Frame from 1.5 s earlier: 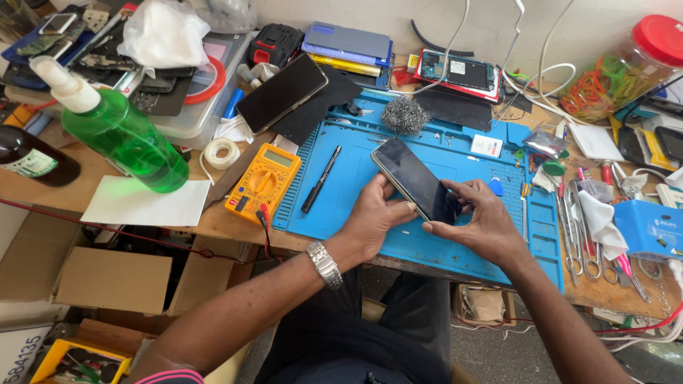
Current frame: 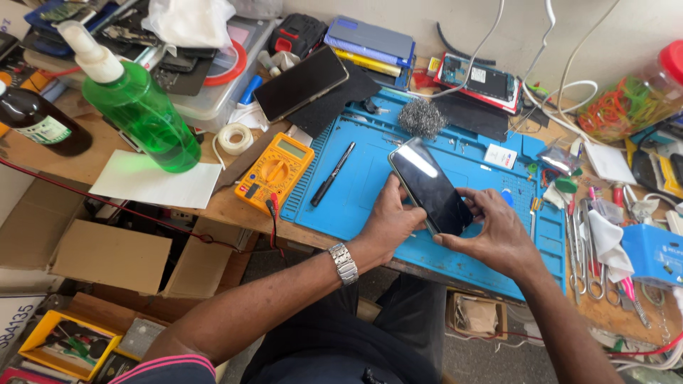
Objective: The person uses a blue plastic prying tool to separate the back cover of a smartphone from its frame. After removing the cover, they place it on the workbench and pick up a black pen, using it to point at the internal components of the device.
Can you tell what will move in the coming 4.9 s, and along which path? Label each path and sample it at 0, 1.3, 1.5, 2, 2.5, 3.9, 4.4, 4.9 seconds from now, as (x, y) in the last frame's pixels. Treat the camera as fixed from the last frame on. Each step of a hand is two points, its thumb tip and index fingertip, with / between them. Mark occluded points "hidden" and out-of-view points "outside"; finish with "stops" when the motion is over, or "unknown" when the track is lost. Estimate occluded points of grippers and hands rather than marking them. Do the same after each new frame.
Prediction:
black smartphone: (430, 188) (429, 195) (428, 196) (427, 197) (435, 190) (416, 189) (423, 188) (431, 192)
left hand: (425, 212)/(418, 184) (388, 182)/(393, 155) (390, 183)/(396, 153) (386, 186)/(394, 153) (427, 191)/(421, 144) (411, 162)/(417, 160) (420, 215)/(448, 160) (426, 220)/(465, 176)
right hand: (438, 243)/(458, 190) (443, 244)/(458, 196) (442, 244)/(459, 197) (439, 246)/(455, 196) (434, 244)/(458, 197) (467, 229)/(478, 201) (499, 208)/(514, 202) (499, 206)/(497, 200)

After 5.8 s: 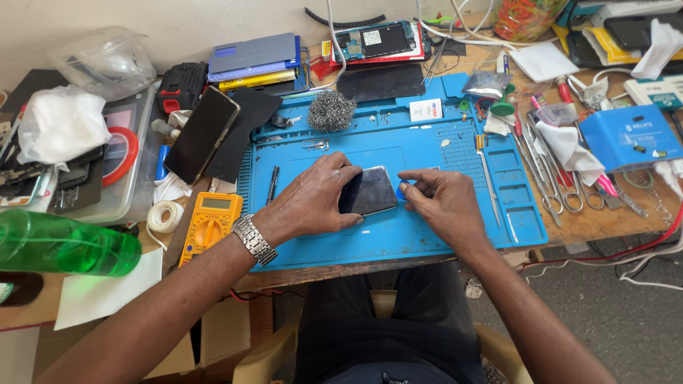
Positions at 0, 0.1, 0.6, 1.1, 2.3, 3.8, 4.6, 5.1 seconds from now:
black smartphone: (350, 195) (349, 195) (356, 192) (350, 194) (345, 197) (350, 196) (347, 168) (336, 151)
blue plastic prying pick: (402, 192) (402, 191) (401, 180) (394, 180) (396, 169) hidden (424, 183) (444, 178)
left hand: (359, 224)/(357, 171) (359, 224)/(357, 171) (362, 222)/(362, 167) (358, 223)/(358, 168) (352, 226)/(353, 171) (357, 221)/(363, 168) (349, 162)/(347, 159) (340, 129)/(342, 131)
right hand: (402, 187)/(401, 176) (402, 186)/(400, 175) (397, 181)/(396, 167) (395, 178)/(398, 170) (395, 165)/(392, 152) (394, 165)/(387, 149) (422, 192)/(418, 180) (395, 229)/(395, 221)

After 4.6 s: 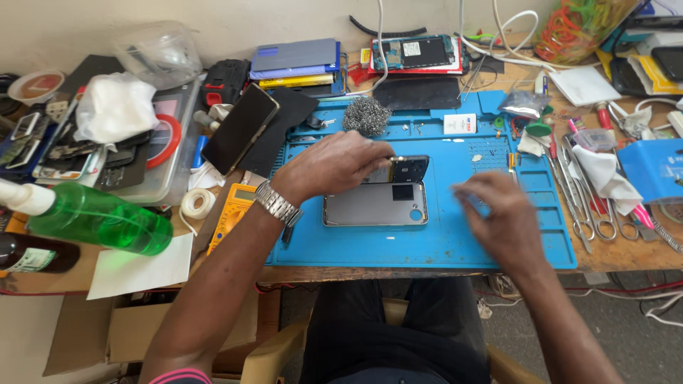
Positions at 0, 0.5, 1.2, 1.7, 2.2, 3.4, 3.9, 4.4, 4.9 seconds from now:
black smartphone: (384, 171) (373, 154) (341, 159) (303, 191) (334, 216) (367, 223) (368, 222) (368, 216) (368, 216)
silver phone back cover: (376, 205) (379, 213) (388, 207) (401, 210) (424, 163) (423, 154) stops
blue plastic prying pick: (459, 192) (479, 185) stops
black pen: (290, 226) (290, 226) (290, 226) (290, 226) (290, 226) (290, 226) (290, 226) (296, 189) (290, 171)
left hand: (389, 165)/(386, 162) (382, 132)/(382, 135) (312, 140)/(331, 140) (277, 187)/(290, 177) (317, 221)/(323, 197) (346, 255)/(325, 192) (338, 253)/(323, 194) (284, 208)/(283, 196) (287, 196)/(274, 175)
right hand: (456, 200)/(453, 188) (426, 234)/(427, 226) (437, 224)/(436, 217) (455, 239)/(447, 228) (474, 188)/(475, 176) (418, 253)/(416, 183) (421, 254)/(417, 192) (470, 220)/(477, 204) (601, 178)/(600, 165)

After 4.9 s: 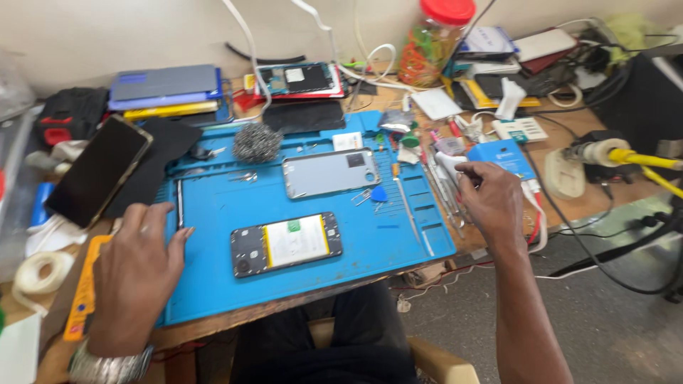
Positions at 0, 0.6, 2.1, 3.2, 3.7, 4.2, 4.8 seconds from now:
black precision screwdriver: hidden hidden (479, 125) (383, 189) (373, 188) (373, 174) (371, 153)
white wiping cloth: (450, 165) (450, 165) (446, 163) (404, 165) stops
left hand: (189, 234)/(170, 213) (260, 146)/(246, 121) (276, 154)/(266, 137) (294, 189)/(289, 189) (292, 197)/(289, 169) (292, 201)/(289, 158) (297, 198)/(294, 174)
right hand: (463, 176)/(460, 166) (463, 168)/(470, 149) (466, 135)/(471, 127) (375, 194)/(376, 184) (372, 195)/(368, 185) (373, 199)/(377, 192) (368, 127)/(356, 143)

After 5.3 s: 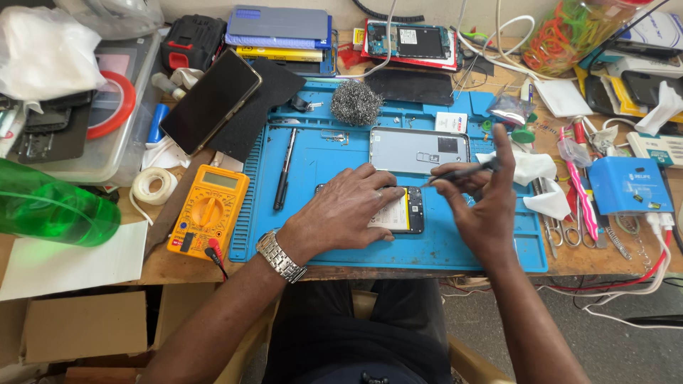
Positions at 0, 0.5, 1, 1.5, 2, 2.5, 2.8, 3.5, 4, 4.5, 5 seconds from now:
black precision screwdriver: (463, 172) (449, 176) (427, 167) (434, 159) (437, 163) (436, 165) (443, 163) (440, 164) (451, 156) (453, 161) (446, 162)
left hand: (388, 243)/(400, 193) (388, 240)/(399, 196) (395, 217)/(407, 165) (426, 189)/(423, 146) (430, 188)/(445, 130) (429, 190)/(432, 144) (438, 187)/(441, 144) (432, 196)/(425, 158) (417, 187)/(413, 180) (408, 187)/(412, 178) (408, 196)/(407, 188)
right hand: (439, 183)/(489, 136) (427, 187)/(469, 149) (420, 180)/(425, 137) (422, 173)/(431, 131) (431, 172)/(437, 136) (428, 177)/(440, 136) (435, 175)/(450, 135) (431, 177)/(448, 133) (446, 165)/(479, 117) (446, 165)/(473, 123) (437, 168)/(459, 128)

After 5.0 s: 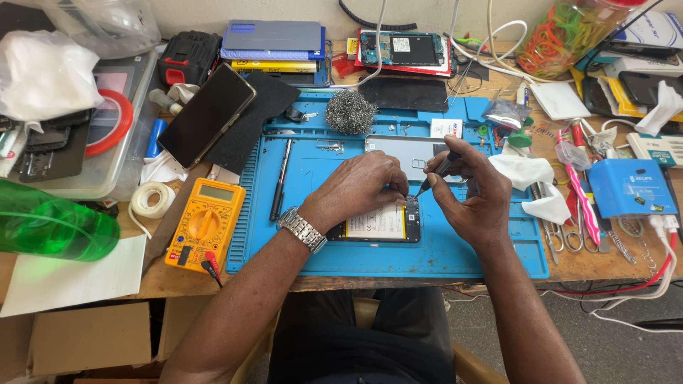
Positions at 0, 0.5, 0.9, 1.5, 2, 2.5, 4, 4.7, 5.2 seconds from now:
black precision screwdriver: (438, 172) (437, 169) (431, 176) (431, 180) (431, 161) (426, 158) (434, 167) (462, 164) (496, 172)
left hand: (401, 205)/(400, 197) (425, 190)/(438, 139) (387, 163)/(388, 112) (375, 146)/(360, 127) (425, 191)/(427, 167) (426, 191)/(425, 173) (431, 192)/(435, 154) (413, 197)/(412, 194) (409, 192)/(411, 189)
right hand: (429, 178)/(449, 137) (424, 182)/(438, 147) (430, 175)/(438, 142) (429, 182)/(437, 144) (439, 175)/(452, 142) (457, 237)/(449, 208) (430, 179)/(434, 138) (453, 175)/(494, 124) (482, 177)/(548, 142)

